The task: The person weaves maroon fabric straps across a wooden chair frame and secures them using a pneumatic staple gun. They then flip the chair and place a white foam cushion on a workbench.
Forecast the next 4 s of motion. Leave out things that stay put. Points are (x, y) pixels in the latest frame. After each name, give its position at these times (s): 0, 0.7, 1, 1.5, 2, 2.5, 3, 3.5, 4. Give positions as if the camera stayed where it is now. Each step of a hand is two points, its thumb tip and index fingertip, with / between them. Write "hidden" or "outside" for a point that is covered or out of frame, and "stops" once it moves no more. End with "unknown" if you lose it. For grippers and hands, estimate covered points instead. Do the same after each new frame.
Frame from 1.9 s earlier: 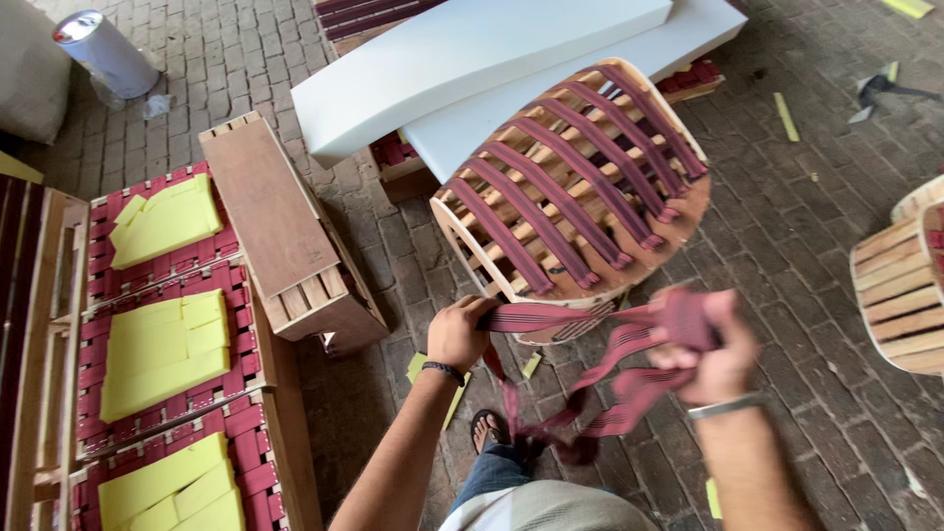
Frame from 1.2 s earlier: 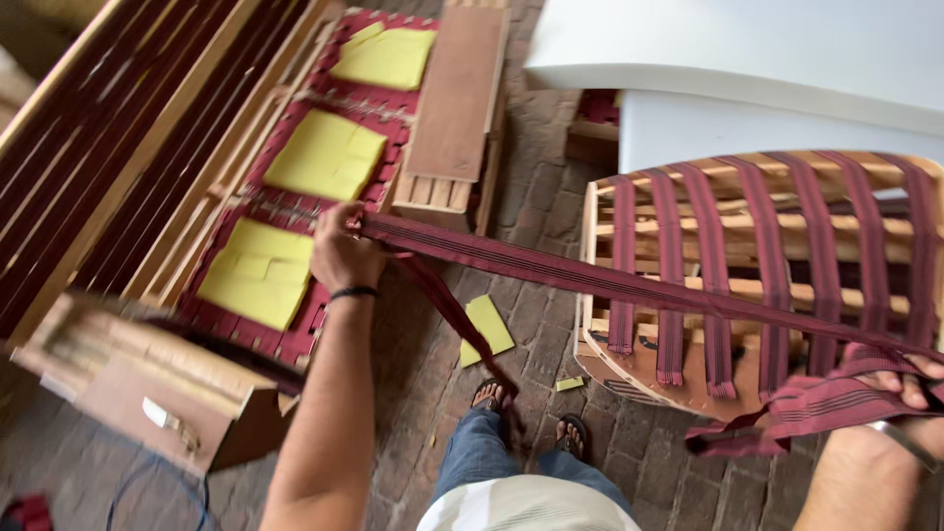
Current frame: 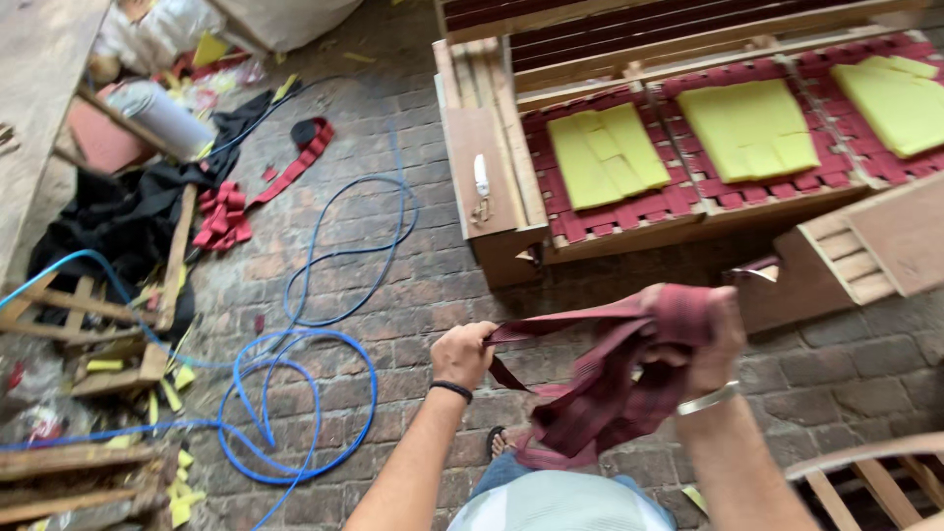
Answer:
maroon striped webbing strap: (627, 361) (463, 235) (402, 205) (349, 170) (252, 148) (192, 103) outside outside outside
left hand: (492, 344)/(496, 332) (299, 262)/(321, 246) (272, 232)/(289, 213) (216, 231)/(231, 215) (151, 190)/(166, 176) (97, 125)/(125, 127) outside outside outside
right hand: (723, 293)/(653, 311) (495, 164)/(476, 194) (433, 163)/(425, 176) (345, 149)/(343, 146) (264, 117)/(266, 116) (191, 82)/(197, 98) outside outside outside

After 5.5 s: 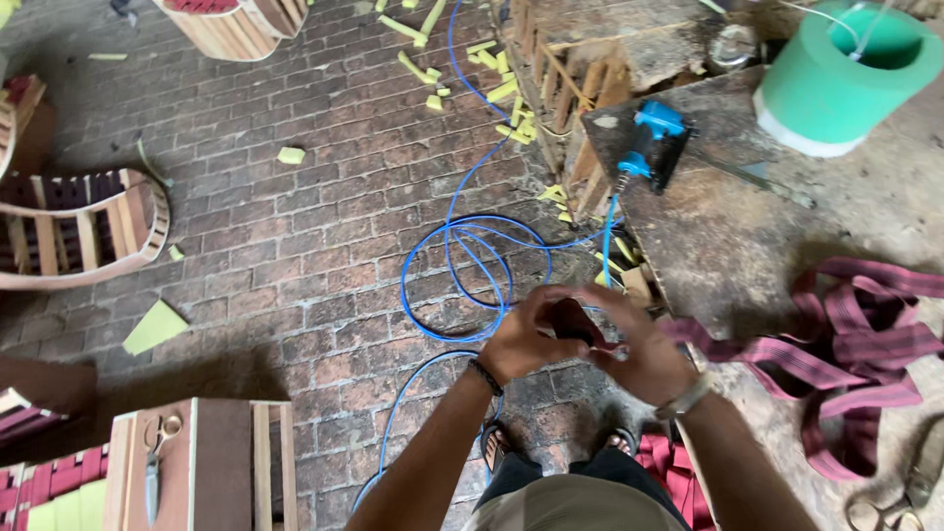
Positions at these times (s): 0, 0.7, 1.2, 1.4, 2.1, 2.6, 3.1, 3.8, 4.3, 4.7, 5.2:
maroon striped webbing strap: (826, 354) (535, 294) (502, 352) (504, 335) (482, 407) (494, 312) (513, 271) (493, 380) (505, 331) (511, 305) (526, 289)
left hand: (577, 351)/(564, 292) (449, 367)/(407, 344) (471, 381)/(419, 349) (442, 392)/(391, 367) (463, 384)/(409, 357) (438, 405)/(376, 382) (395, 429)/(342, 414) (461, 397)/(407, 373) (455, 421)/(410, 383) (449, 430)/(414, 387) (408, 417)/(401, 399)
right hand: (594, 359)/(592, 302) (537, 288)/(521, 284) (477, 343)/(440, 341) (482, 326)/(454, 324) (467, 380)/(407, 360) (468, 295)/(454, 295) (512, 229)/(507, 210) (465, 388)/(428, 373) (498, 303)/(480, 299) (518, 251)/(501, 247) (521, 240)/(508, 240)

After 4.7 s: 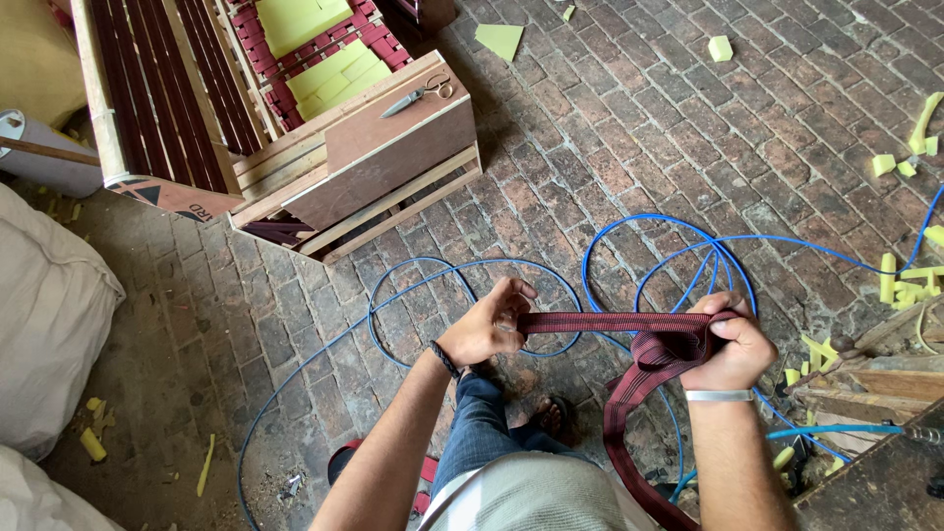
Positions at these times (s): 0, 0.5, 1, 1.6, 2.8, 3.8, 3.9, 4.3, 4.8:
maroon striped webbing strap: (664, 348) (690, 354) (733, 406) outside hidden hidden hidden hidden hidden
blue pneumatic staple gun: outside outside outside outside outside (849, 270) (826, 255) (734, 210) (718, 123)
blue air hose: (668, 283) (668, 283) (668, 283) (668, 283) (668, 283) (655, 286) (606, 271) (460, 206) (478, 103)
left hand: (516, 346)/(533, 295) (507, 304)/(517, 290) (651, 367)/(659, 351) (751, 357)/(762, 364) (735, 231)/(770, 254) (563, 284)/(567, 280) (486, 254)/(487, 253) (331, 128)/(340, 144) (359, 65)/(362, 67)
right hand: (730, 327)/(722, 306) (746, 325)/(737, 310) (783, 368)/(774, 349) outside outside (875, 262)/(857, 246) (854, 249)/(832, 229) (766, 202)/(742, 194) (748, 115)/(727, 112)

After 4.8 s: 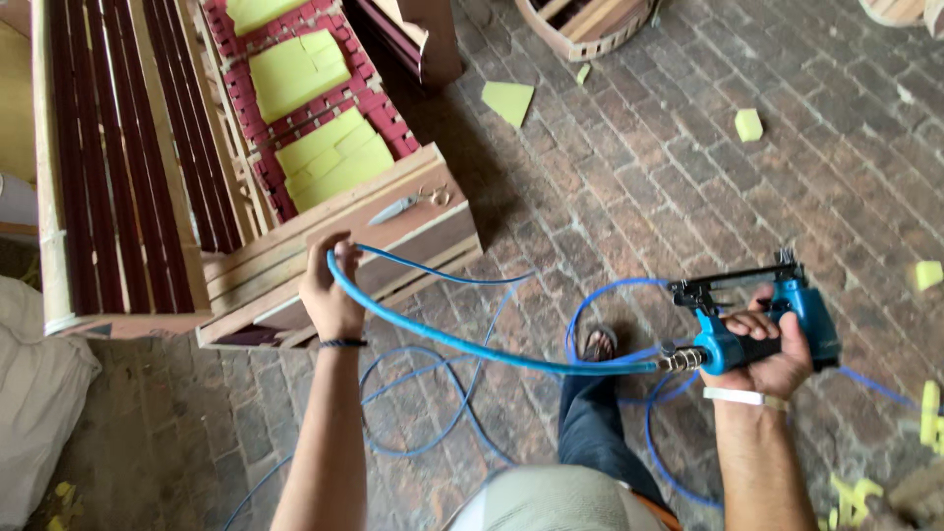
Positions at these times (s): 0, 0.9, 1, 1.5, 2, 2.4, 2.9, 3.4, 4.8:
blue pneumatic staple gun: (757, 317) (752, 64) (745, 35) outside outside outside outside outside outside
blue air hose: (465, 348) (481, 231) (488, 207) (505, 123) (564, 79) (634, 16) outside outside outside
left hand: (335, 241)/(341, 237) (452, 65)/(454, 55) (455, 35)/(457, 28) outside outside/(481, 3) outside outside outside outside
right hand: (795, 315)/(768, 302) (782, 36)/(750, 33) (774, 5)/(743, 5) outside outside outside outside outside outside

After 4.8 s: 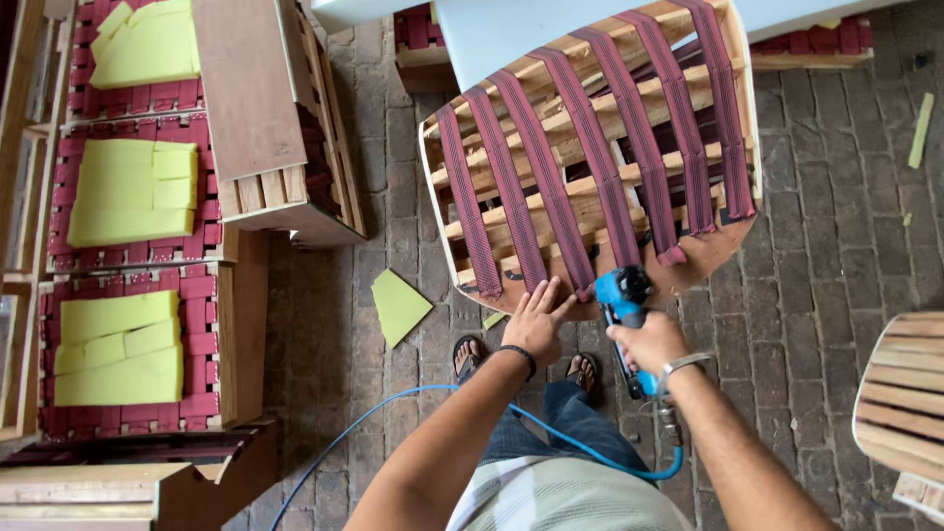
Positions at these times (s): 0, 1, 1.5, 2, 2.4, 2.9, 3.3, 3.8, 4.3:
blue pneumatic staple gun: (625, 322) (622, 315) (667, 294) (671, 291) (698, 276) (700, 270) (725, 242) (761, 225) (762, 218)
blue air hose: (531, 419) (533, 423) (552, 432) (557, 430) (561, 429) (569, 421) (576, 417) (598, 412) (600, 413)
left hand: (550, 333)/(573, 292) (534, 308)/(556, 284) (533, 312)/(549, 284) (533, 312)/(547, 283) (532, 316)/(545, 284) (533, 314)/(541, 281) (557, 310)/(559, 267) (552, 315)/(555, 271) (551, 315)/(553, 273)
right hand: (609, 330)/(619, 341) (607, 326)/(612, 334) (651, 301)/(654, 310) (652, 301)/(655, 305) (683, 284)/(684, 291) (686, 277)/(687, 283) (709, 245)/(713, 254) (743, 232)/(743, 235) (744, 225)/(747, 232)

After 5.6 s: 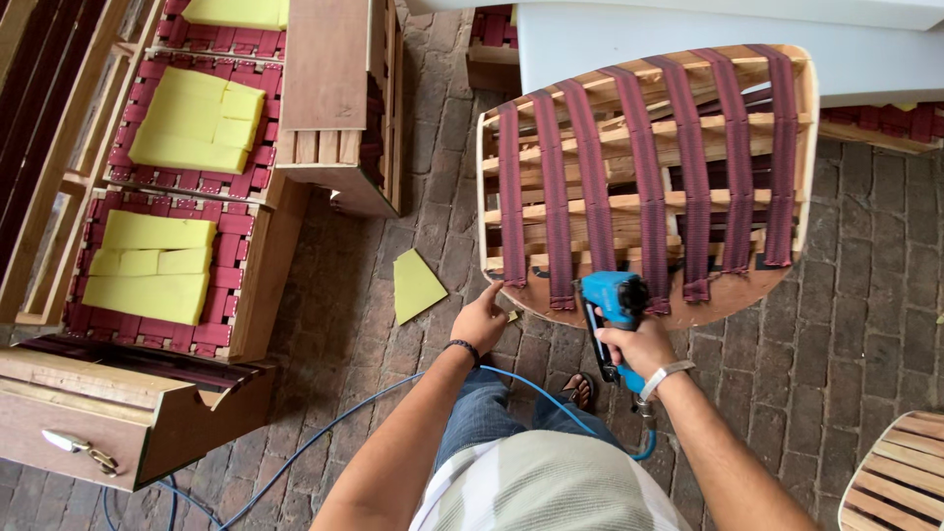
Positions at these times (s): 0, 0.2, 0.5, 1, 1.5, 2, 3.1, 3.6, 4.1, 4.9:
blue pneumatic staple gun: (615, 322) (564, 316) (559, 321) (555, 327) (572, 305) (535, 241) outside outside outside outside
blue air hose: (516, 379) (495, 378) (474, 374) (457, 375) (438, 368) (443, 402) outside outside outside outside
left hand: (500, 315)/(500, 287) (485, 314)/(482, 291) (475, 312)/(474, 293) (467, 307)/(470, 289) (463, 311)/(464, 296) (446, 356)/(442, 348) outside outside outside outside
right hand: (600, 330)/(596, 317) (552, 331)/(562, 341) (547, 333)/(549, 331) (541, 337)/(544, 334) (551, 313)/(554, 297) (527, 240)/(519, 230) outside outside outside outside

